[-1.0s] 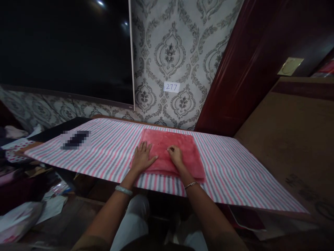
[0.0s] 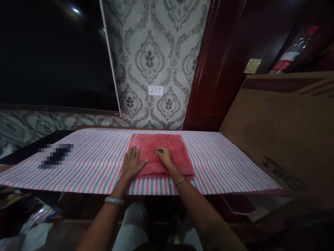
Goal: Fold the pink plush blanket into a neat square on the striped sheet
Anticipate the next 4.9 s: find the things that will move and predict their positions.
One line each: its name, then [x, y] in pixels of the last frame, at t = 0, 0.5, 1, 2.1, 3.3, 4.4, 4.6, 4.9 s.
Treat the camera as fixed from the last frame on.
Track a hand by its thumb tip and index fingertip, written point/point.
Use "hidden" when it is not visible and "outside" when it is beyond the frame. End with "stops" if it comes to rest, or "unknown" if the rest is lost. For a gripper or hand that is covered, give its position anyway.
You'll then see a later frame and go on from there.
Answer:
left hand: [146, 159]/[140, 149] [147, 159]/[141, 149] [141, 167]/[139, 155] [132, 178]/[132, 175] [118, 190]/[120, 188] [118, 190]/[120, 191] [90, 203]/[89, 209] [94, 210]/[96, 212]
right hand: [156, 152]/[155, 151] [171, 153]/[171, 146] [181, 164]/[179, 155] [184, 177]/[180, 163] stops

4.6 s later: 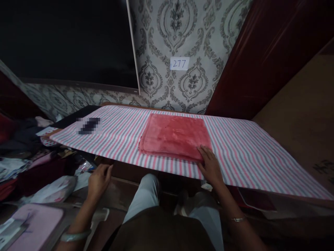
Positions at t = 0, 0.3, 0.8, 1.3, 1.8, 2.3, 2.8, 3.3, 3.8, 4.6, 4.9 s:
left hand: [113, 167]/[113, 170] [117, 172]/[118, 174] [138, 154]/[138, 152] [141, 150]/[142, 148] [143, 148]/[142, 147] [143, 147]/[141, 144] [143, 145]/[144, 144] [142, 146]/[142, 146] [144, 147]/[139, 140] [142, 146]/[141, 139] [143, 150]/[139, 150]
right hand: [199, 160]/[197, 146] [199, 160]/[197, 147] [199, 160]/[197, 147] [199, 160]/[197, 147] [198, 160]/[199, 147] [215, 153]/[211, 152] [215, 155]/[213, 156] [215, 156]/[213, 159] [213, 156]/[213, 155] [213, 155]/[213, 153] [212, 160]/[213, 162]

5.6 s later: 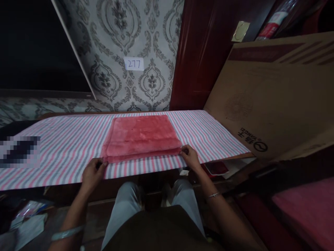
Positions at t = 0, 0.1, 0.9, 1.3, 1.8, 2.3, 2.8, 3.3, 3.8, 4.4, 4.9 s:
pink plush blanket: [141, 137] [141, 136] [141, 136] [143, 137] [146, 141] [146, 141] [145, 140] [146, 140] [146, 140] [149, 146] [148, 148]
left hand: [106, 162]/[103, 163] [107, 162]/[103, 163] [107, 162]/[103, 163] [107, 163]/[104, 163] [104, 165]/[103, 166] [105, 163]/[103, 166] [115, 165]/[113, 149] [110, 167]/[118, 152] [111, 166]/[118, 152] [124, 179]/[131, 167] [138, 189]/[146, 180]
right hand: [181, 152]/[181, 151] [181, 152]/[181, 150] [180, 155]/[180, 160] [181, 153]/[180, 153] [180, 154]/[182, 155] [177, 153]/[181, 155] [174, 152]/[176, 140] [173, 156]/[171, 147] [179, 149]/[175, 141] [161, 166]/[153, 169] [153, 166]/[151, 163]

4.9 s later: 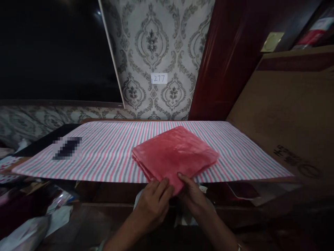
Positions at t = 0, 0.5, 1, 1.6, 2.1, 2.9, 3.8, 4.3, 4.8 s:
pink plush blanket: [174, 155] [173, 160] [177, 157] [164, 154] stops
left hand: [165, 196]/[173, 188] [157, 202]/[168, 195] [129, 155]/[132, 146] [133, 136]/[131, 139] unknown
right hand: [178, 174]/[175, 171] [208, 156]/[206, 157] [236, 125]/[237, 120] unknown

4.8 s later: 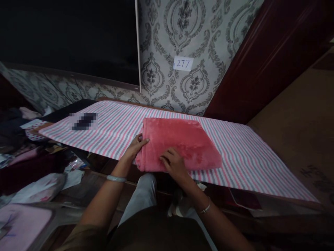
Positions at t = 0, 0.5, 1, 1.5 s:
right hand: [161, 157]/[159, 162] [216, 145]/[212, 142] [210, 142]/[203, 146] unknown

